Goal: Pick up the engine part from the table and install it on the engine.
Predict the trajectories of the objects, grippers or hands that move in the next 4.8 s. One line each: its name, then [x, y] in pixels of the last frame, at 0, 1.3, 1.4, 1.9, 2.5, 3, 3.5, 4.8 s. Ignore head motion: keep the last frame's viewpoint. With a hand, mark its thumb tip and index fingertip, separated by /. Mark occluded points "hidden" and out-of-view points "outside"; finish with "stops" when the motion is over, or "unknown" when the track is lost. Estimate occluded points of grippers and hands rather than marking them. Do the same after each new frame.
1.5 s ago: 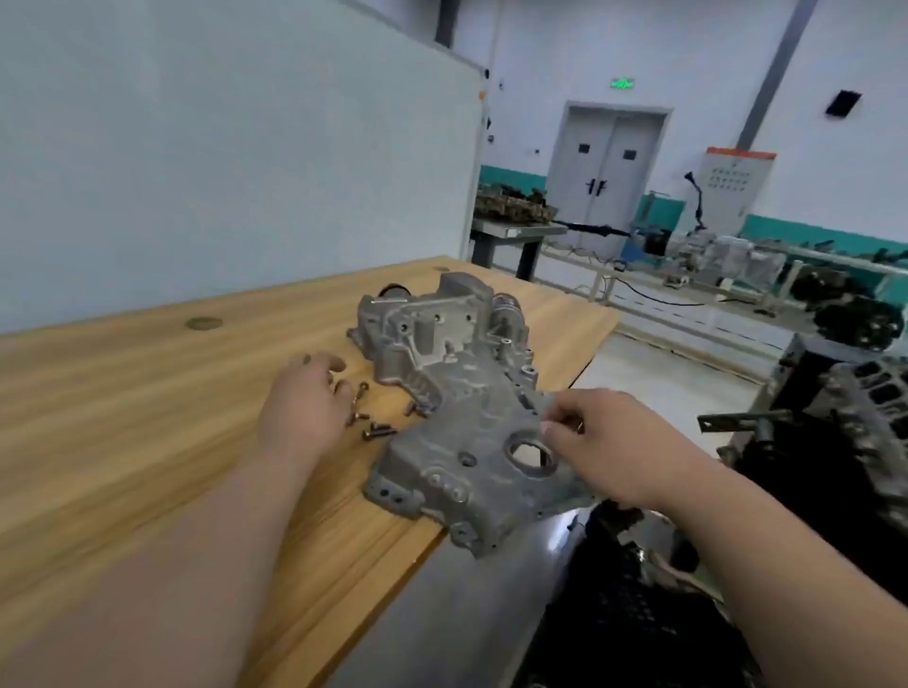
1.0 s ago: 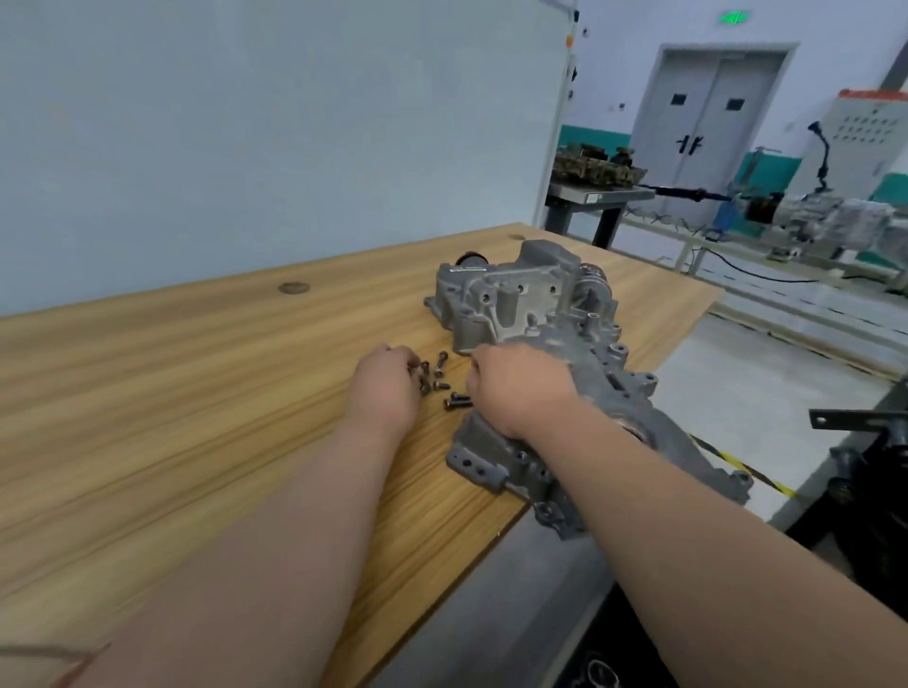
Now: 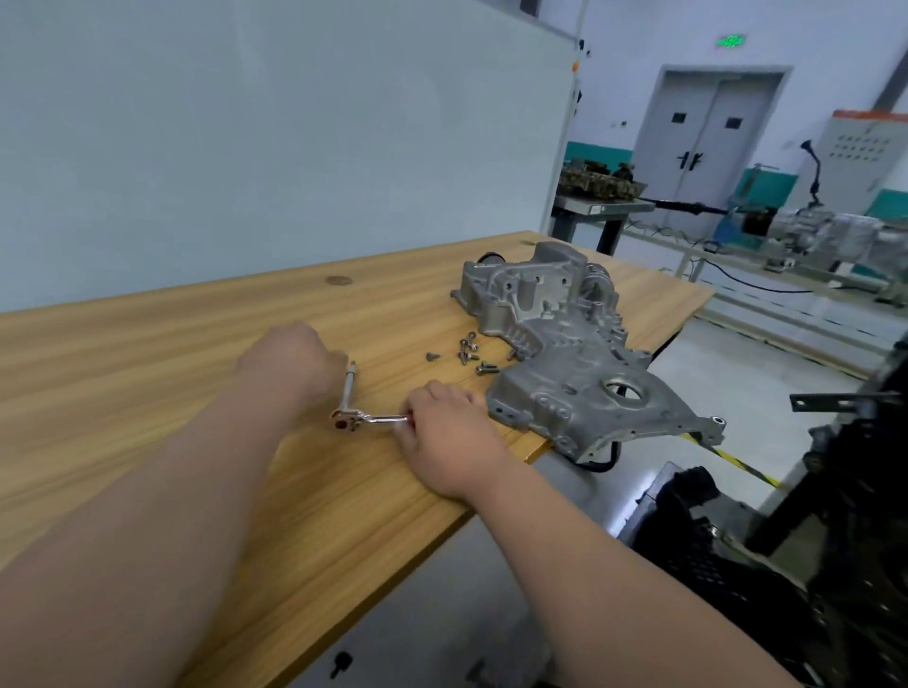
gray metal engine timing cover: [570, 348] [570, 348] [570, 348] [570, 348] [570, 348] [570, 348] [570, 348] [596, 347]
chrome socket extension bar: [348, 387] [392, 370] [402, 365] [440, 346] stops
left hand: [335, 353]/[311, 362] [399, 321]/[377, 344] [413, 304]/[404, 334] [408, 292]/[433, 316] [415, 299]/[435, 324] [450, 354]/[439, 353] [434, 347]/[424, 354] [515, 324]/[518, 343]
right hand: [394, 415]/[405, 411] [479, 335]/[484, 345] [457, 340]/[475, 344] [454, 346]/[452, 342] [443, 342]/[448, 340] [490, 334]/[494, 346] [587, 330]/[587, 350] [655, 378]/[651, 391]

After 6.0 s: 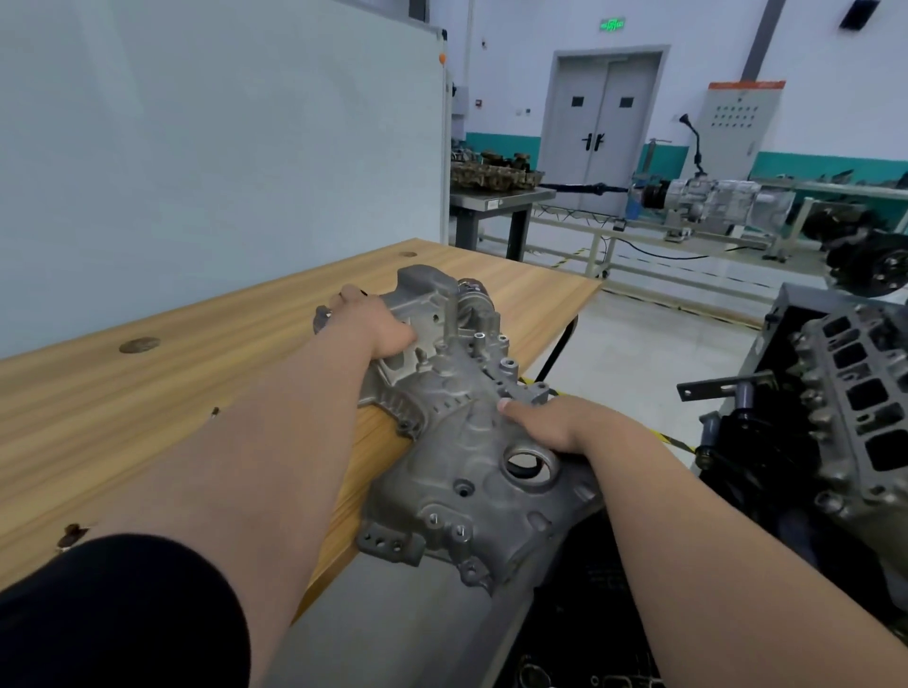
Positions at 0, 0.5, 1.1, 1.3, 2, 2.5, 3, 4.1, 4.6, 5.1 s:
gray metal engine timing cover: [451, 397] [456, 400] [606, 552] hidden outside hidden outside outside outside outside
left hand: [408, 332]/[371, 315] [416, 316]/[386, 304] [554, 284]/[470, 212] unknown
right hand: [494, 396]/[531, 417] [528, 399]/[545, 430] [743, 599]/outside outside outside unknown

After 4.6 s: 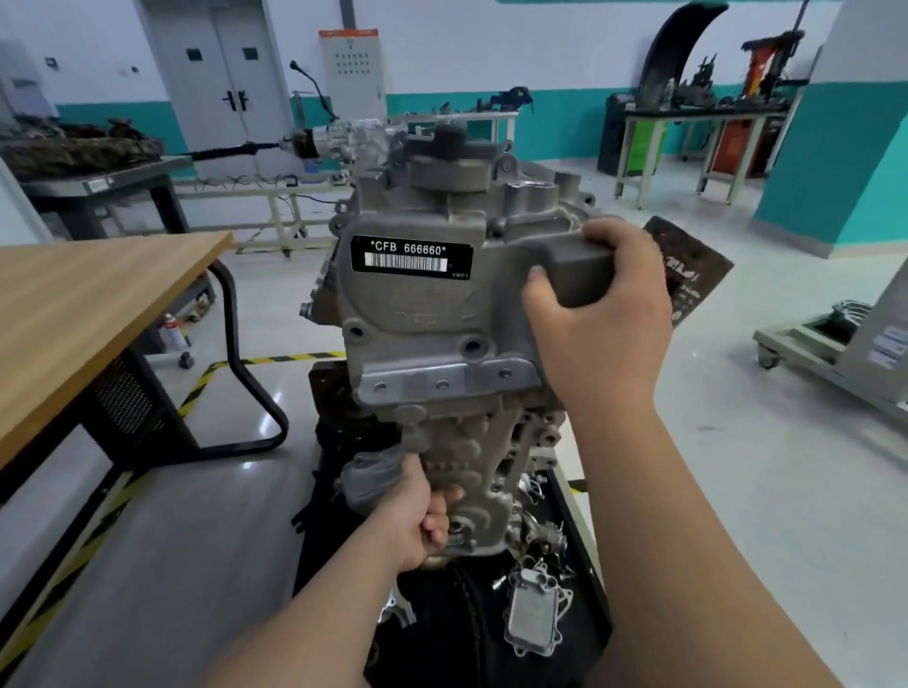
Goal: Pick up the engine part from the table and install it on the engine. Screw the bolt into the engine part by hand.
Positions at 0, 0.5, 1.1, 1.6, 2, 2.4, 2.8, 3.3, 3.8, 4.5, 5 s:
gray metal engine timing cover: [448, 400] [454, 410] [449, 384] [452, 382] [454, 380] [457, 388] [456, 386] [458, 385] [454, 387] [443, 387] [446, 387]
small steel bolt: hidden hidden hidden hidden hidden hidden hidden [510, 464] [515, 480] [509, 479] [506, 482]
left hand: [411, 438]/[458, 497] [405, 454]/[450, 503] [406, 427]/[450, 482] [405, 422]/[450, 476] [412, 429]/[450, 468] [411, 423]/[472, 457] [412, 417]/[481, 457] [402, 417]/[457, 470] [402, 418]/[454, 470] [406, 423]/[455, 476] [405, 427]/[455, 477]
right hand: [536, 268]/[584, 226] [544, 275]/[587, 230] [536, 252]/[570, 219] [542, 243]/[571, 219] [549, 262]/[593, 219] [439, 452]/[449, 460] [436, 474]/[445, 472] [519, 462]/[504, 466] [527, 488]/[517, 486] [516, 490]/[506, 487] [509, 494]/[501, 484]

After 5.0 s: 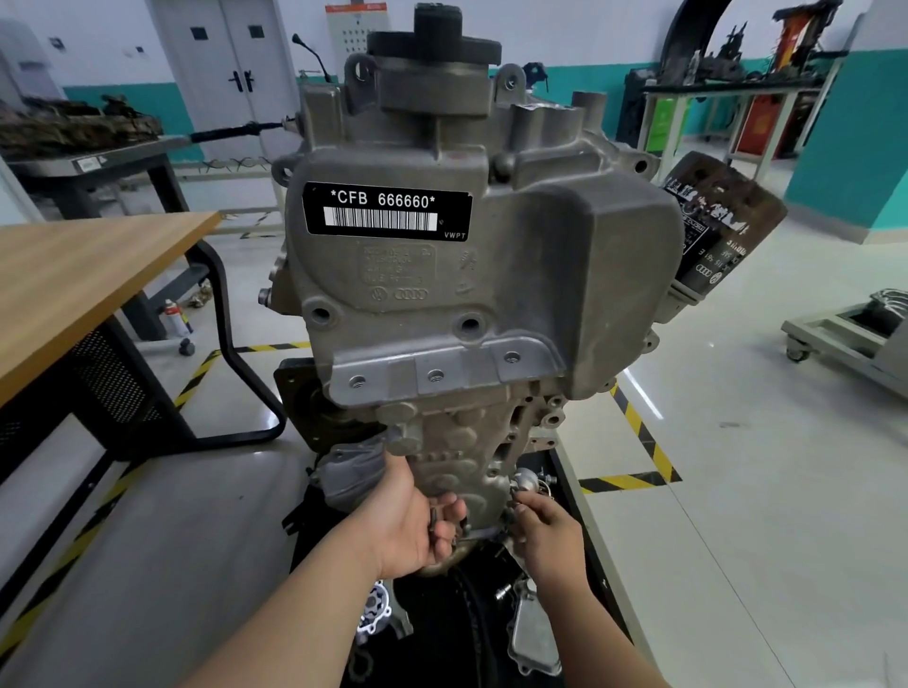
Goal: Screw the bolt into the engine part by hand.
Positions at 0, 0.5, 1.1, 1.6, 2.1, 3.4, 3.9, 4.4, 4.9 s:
right hand: [514, 509]/[506, 498] [510, 502]/[503, 509] [519, 489]/[503, 514] [520, 493]/[505, 514] [517, 488]/[511, 520] [506, 495]/[504, 506] [516, 485]/[503, 507] [508, 490]/[501, 510] [523, 487]/[502, 516]

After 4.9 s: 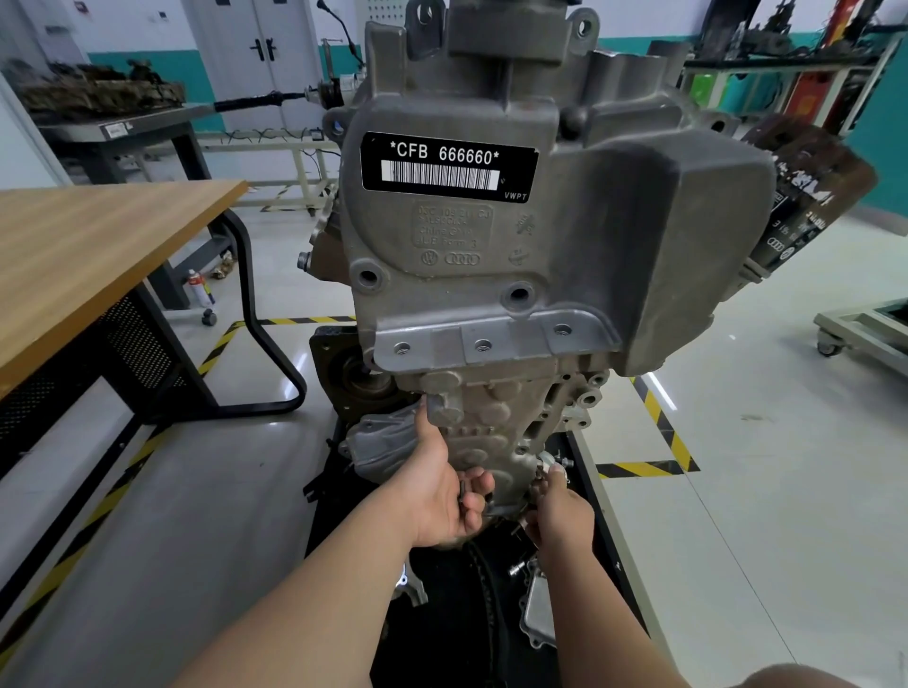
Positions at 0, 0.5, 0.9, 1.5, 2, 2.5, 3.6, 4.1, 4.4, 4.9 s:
right hand: [549, 467]/[527, 494] [544, 471]/[528, 490] [531, 475]/[527, 490] [539, 470]/[530, 488] [538, 470]/[529, 494] [534, 479]/[529, 486] [538, 477]/[529, 482] [533, 465]/[531, 486] stops

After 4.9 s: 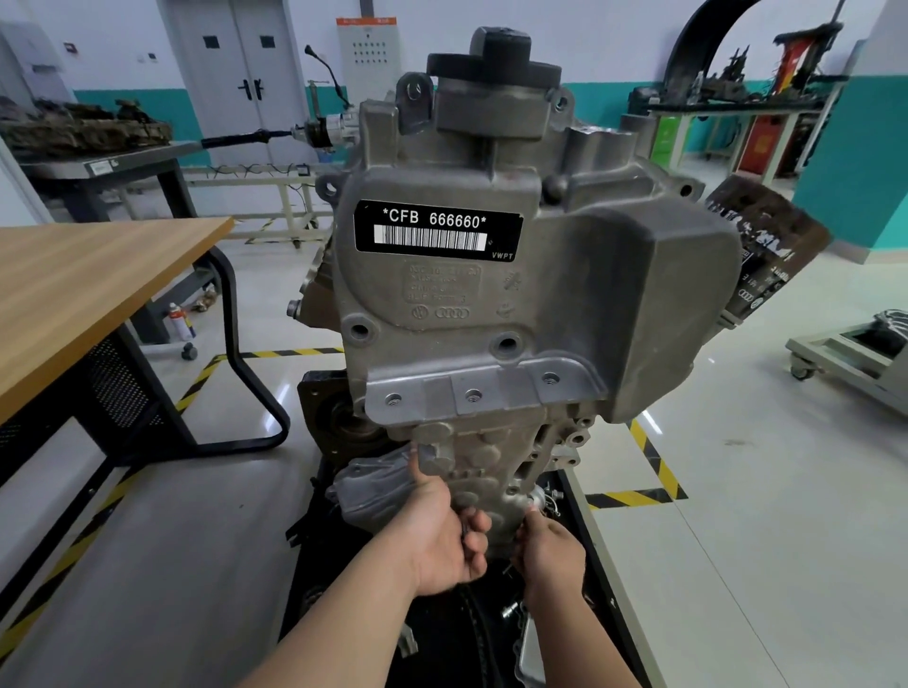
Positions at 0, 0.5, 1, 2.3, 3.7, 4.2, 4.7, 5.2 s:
left hand: [414, 450]/[480, 499] [388, 455]/[470, 521] [400, 453]/[461, 511] [403, 454]/[463, 513] [400, 452]/[462, 514] [405, 452]/[464, 515] [409, 448]/[464, 518] [469, 506]/[447, 542]
right hand: [524, 505]/[518, 533] [531, 507]/[521, 534] [537, 498]/[515, 534] [528, 500]/[520, 512] [527, 500]/[521, 529] [522, 515]/[517, 527] [523, 512]/[521, 522] [524, 510]/[520, 516]

